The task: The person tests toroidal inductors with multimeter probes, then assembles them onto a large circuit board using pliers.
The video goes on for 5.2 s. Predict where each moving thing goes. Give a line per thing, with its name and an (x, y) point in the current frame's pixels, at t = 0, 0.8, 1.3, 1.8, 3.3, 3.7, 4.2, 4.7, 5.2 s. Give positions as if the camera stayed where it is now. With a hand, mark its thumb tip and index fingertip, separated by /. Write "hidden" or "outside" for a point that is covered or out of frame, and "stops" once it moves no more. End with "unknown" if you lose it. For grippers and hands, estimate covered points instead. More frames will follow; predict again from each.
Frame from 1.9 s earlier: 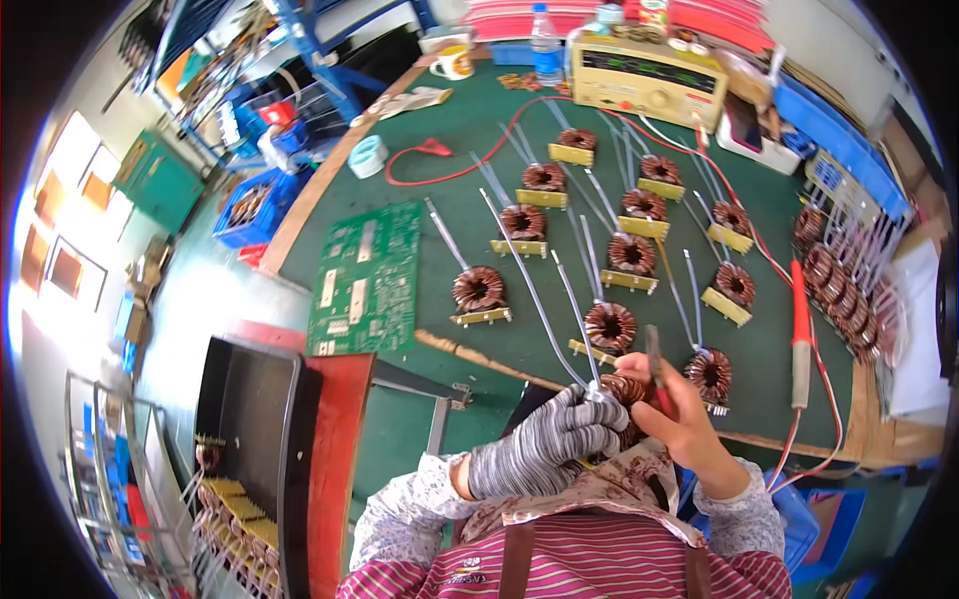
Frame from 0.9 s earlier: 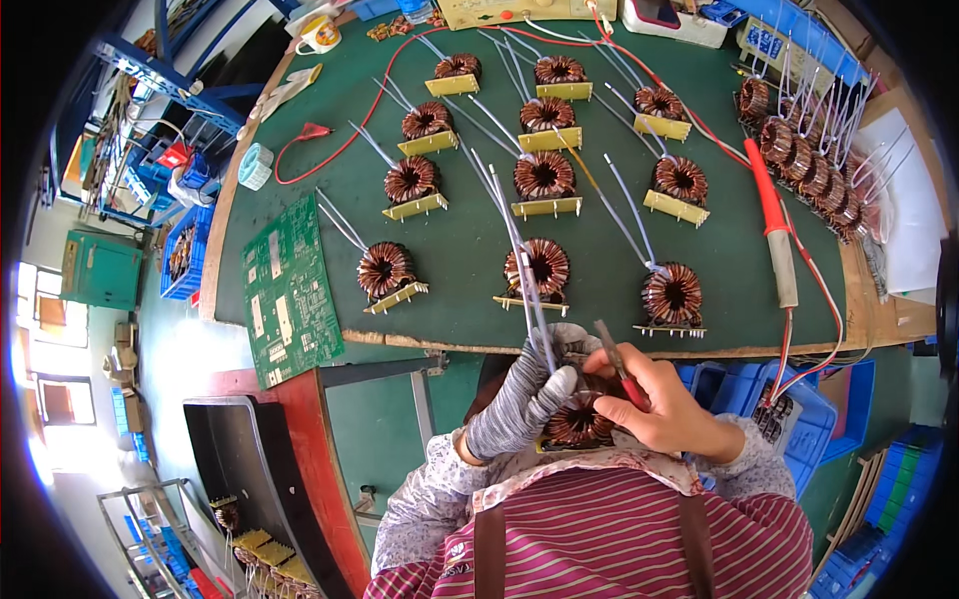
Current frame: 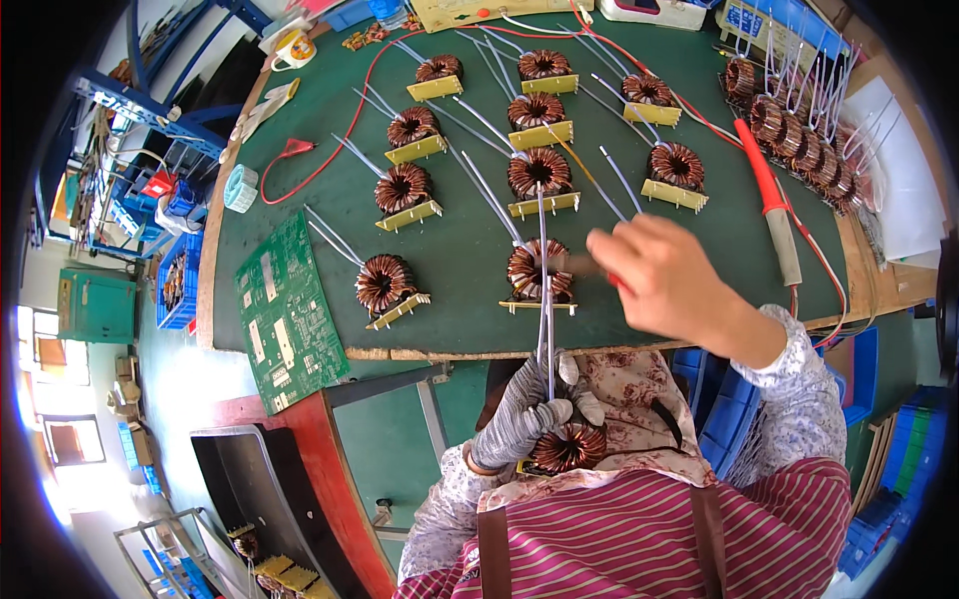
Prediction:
copper toroidal inductor with two sleeved leads: (568, 446) (574, 446) (576, 459) (571, 455) (671, 355) (751, 267) (753, 258) stops
red-handled pliers: (596, 270) (592, 316) (604, 261) (614, 265) (726, 287) (792, 232) (814, 215) (827, 228) (827, 228)
large red and grey test probe: (770, 198) (770, 198) (770, 198) (770, 198) (770, 198) (770, 198) (770, 198) (774, 199) (791, 212)
left hand: (572, 409)/(569, 375) (572, 414)/(572, 379) (571, 430)/(567, 395) (571, 427)/(563, 390) (672, 299)/(640, 202) (658, 316)/(636, 240) (667, 313)/(661, 244) (682, 281)/(675, 216) (670, 310)/(672, 250)
right hand: (621, 273)/(599, 246) (613, 306)/(607, 297) (619, 278)/(610, 258) (630, 263)/(627, 255) (665, 360)/(702, 313) (752, 255)/(777, 249) (806, 219)/(816, 211) (772, 236)/(791, 215) (792, 249)/(790, 226)

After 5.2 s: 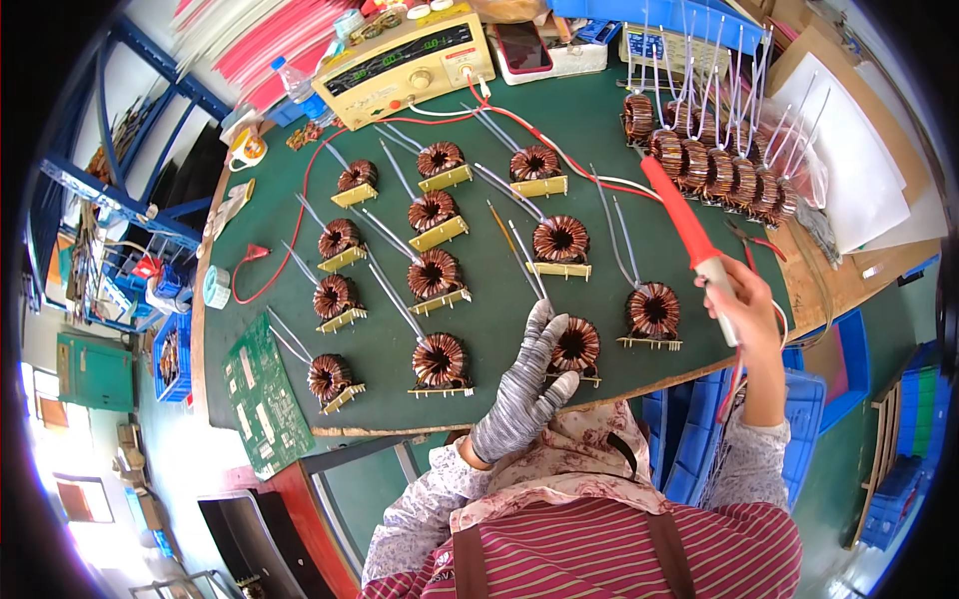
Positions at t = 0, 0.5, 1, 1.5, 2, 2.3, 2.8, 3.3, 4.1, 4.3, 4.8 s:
large red and grey test probe: (697, 250) (661, 321) (551, 280) (469, 342) (390, 416) (399, 431) (396, 423) stops
small red test clip with wire: (256, 252) (256, 252) (256, 252) (269, 257) (217, 337) (244, 363) (254, 348) stops
left hand: (568, 375)/(563, 319) (459, 420)/(468, 371) (267, 270)/(263, 258) (274, 271)/(266, 257) (237, 339)/(226, 327) (264, 367)/(253, 353) (268, 354)/(260, 336) (270, 348)/(264, 330) (273, 353)/(269, 335) (270, 351)/(268, 333) (267, 347)/(267, 332)
right hand: (707, 285)/(709, 257) (699, 363)/(707, 320) (626, 352)/(624, 302) (583, 416)/(575, 352) (506, 431)/(482, 385) (511, 443)/(483, 397) (499, 432)/(482, 397) (502, 437)/(475, 395) (502, 433)/(469, 390) (502, 432)/(471, 388) (509, 435)/(474, 389)

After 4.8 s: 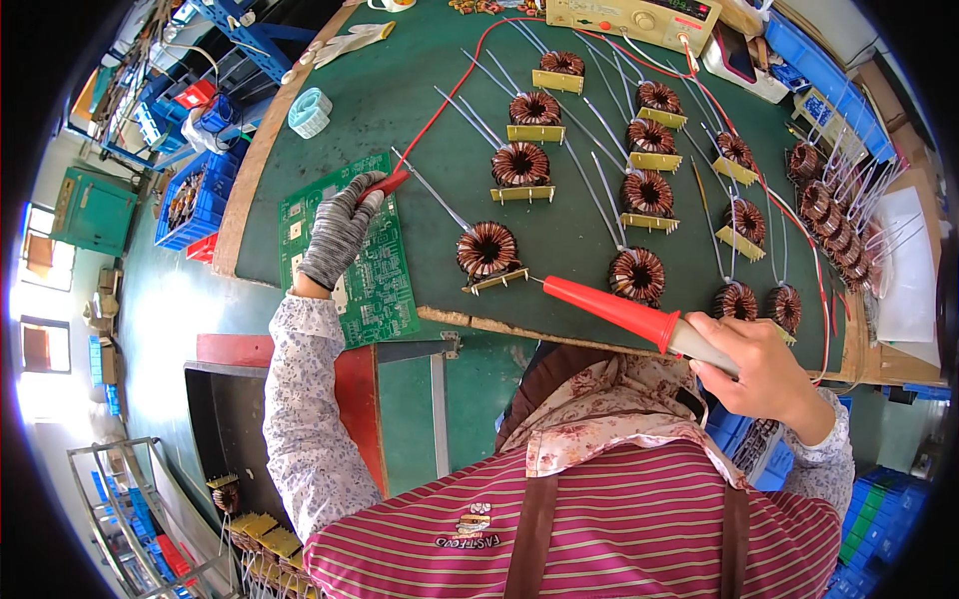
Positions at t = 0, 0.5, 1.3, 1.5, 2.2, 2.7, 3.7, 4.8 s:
large red and grey test probe: (644, 322) (646, 322) (650, 326) (656, 312) (655, 245) (650, 240) (650, 240) (662, 244)
small red test clip with wire: (387, 183) (387, 184) (388, 184) (379, 175) (430, 105) stops
left hand: (378, 194)/(382, 177) (377, 195)/(380, 176) (377, 197)/(379, 179) (366, 188)/(367, 173) (423, 114)/(427, 99) stops
right hand: (704, 368)/(694, 316) (708, 369)/(700, 316) (707, 369)/(703, 327) (712, 349)/(709, 319) (700, 289)/(702, 266) (695, 291)/(692, 249) (693, 284)/(690, 250) (707, 294)/(714, 268)

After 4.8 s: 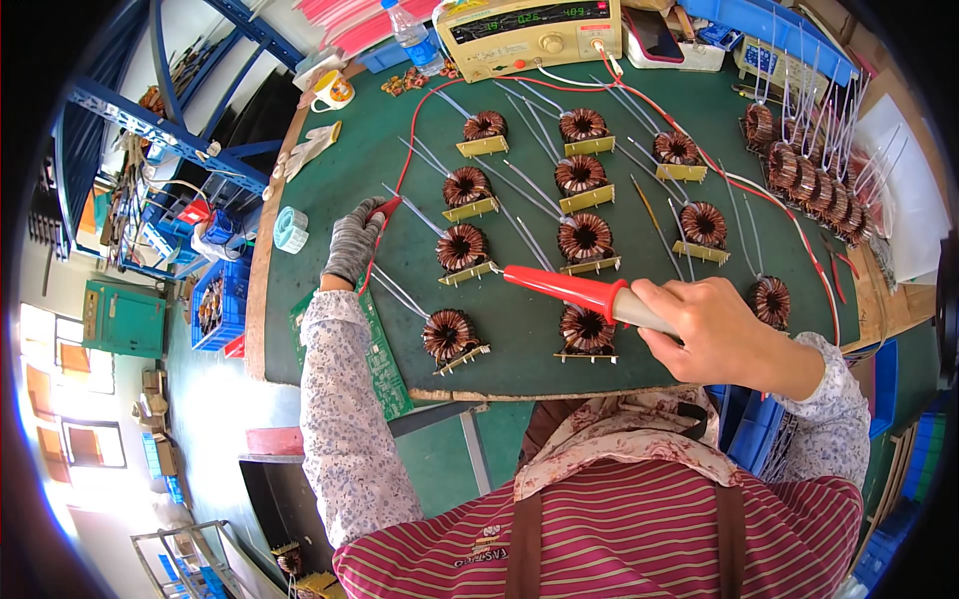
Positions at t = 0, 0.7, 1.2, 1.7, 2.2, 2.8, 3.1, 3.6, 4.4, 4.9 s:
large red and grey test probe: (592, 295) (602, 257) (591, 226) (577, 218) (578, 218) (586, 217) (588, 214) (589, 213) (579, 158) (581, 159)
small red test clip with wire: (387, 208) (378, 197) (396, 151) (395, 154) (399, 153) (399, 153) (399, 153) (399, 152) (429, 98) (421, 103)
left hand: (379, 216)/(381, 201) (372, 203)/(375, 188) (390, 159)/(392, 145) (389, 163)/(390, 150) (393, 160)/(396, 147) (393, 160)/(395, 147) (394, 160)/(396, 147) (393, 159)/(397, 147) (426, 105)/(427, 94) (413, 106)/(413, 95)
right hand: (651, 330)/(652, 303) (666, 295)/(663, 267) (647, 254)/(650, 239) (633, 246)/(634, 230) (630, 243)/(632, 229) (638, 245)/(638, 228) (644, 244)/(637, 224) (646, 244)/(641, 222) (626, 183)/(628, 172) (629, 185)/(630, 172)

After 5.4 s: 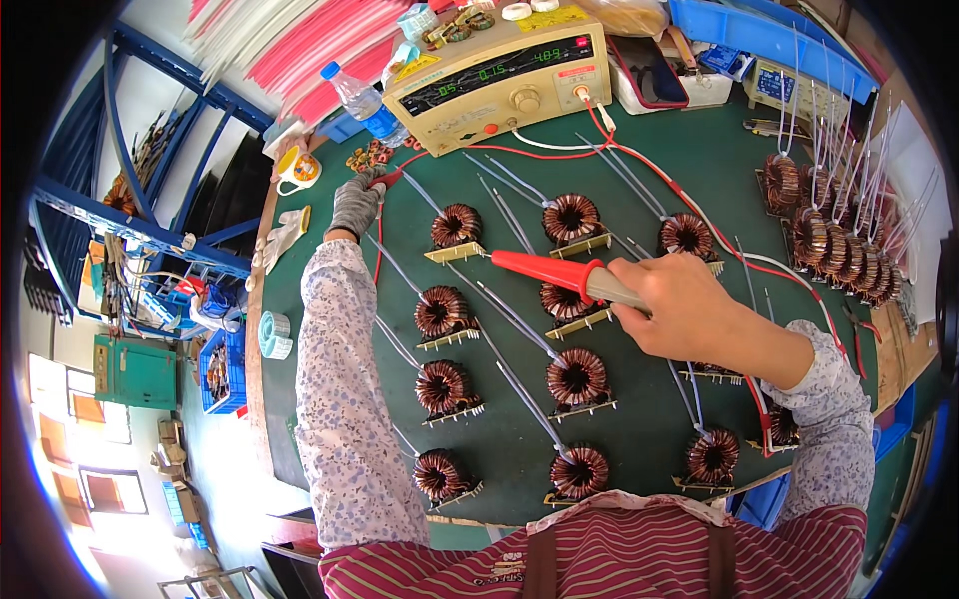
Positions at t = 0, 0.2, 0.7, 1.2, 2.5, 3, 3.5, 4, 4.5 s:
large red and grey test probe: (569, 274) (570, 275) (572, 274) (572, 275) (719, 506) (713, 515) (715, 515) (715, 517) (719, 529)
small red test clip with wire: (388, 178) (391, 180) (389, 181) (389, 183) (397, 321) (464, 396) (463, 359) stops
left hand: (382, 186)/(383, 173) (385, 186)/(387, 173) (383, 188)/(384, 176) (382, 191)/(382, 177) (391, 339)/(388, 302) (459, 416)/(457, 384) (454, 375)/(455, 346) stops
right hand: (626, 307)/(630, 287) (626, 307)/(631, 289) (631, 308)/(630, 286) (635, 310)/(631, 285) (795, 522)/(785, 482) (763, 539)/(757, 509) (764, 538)/(757, 511) (763, 536)/(757, 515) (767, 551)/(765, 527)

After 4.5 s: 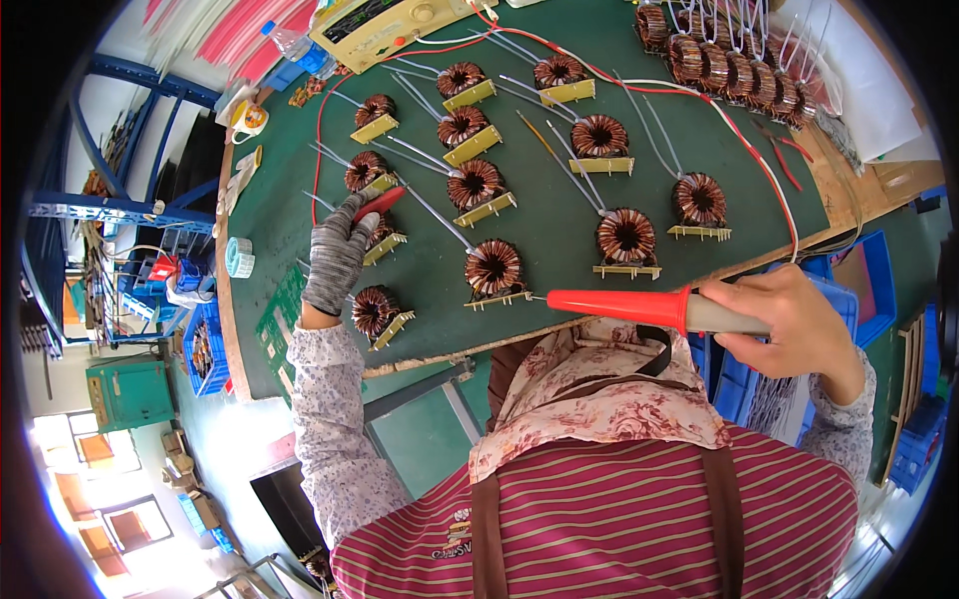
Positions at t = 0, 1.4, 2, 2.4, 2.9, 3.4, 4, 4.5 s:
large red and grey test probe: (659, 308) (658, 237) (632, 226) stops
small red test clip with wire: (381, 202) (367, 159) stops
left hand: (373, 218)/(374, 194) (359, 173)/(359, 152) stops
right hand: (734, 338)/(712, 296) (729, 283)/(710, 227) (695, 263)/(681, 219) (692, 260)/(678, 221) (688, 253)/(677, 219) (694, 258)/(683, 220) (699, 260)/(685, 217) (701, 262)/(687, 212)

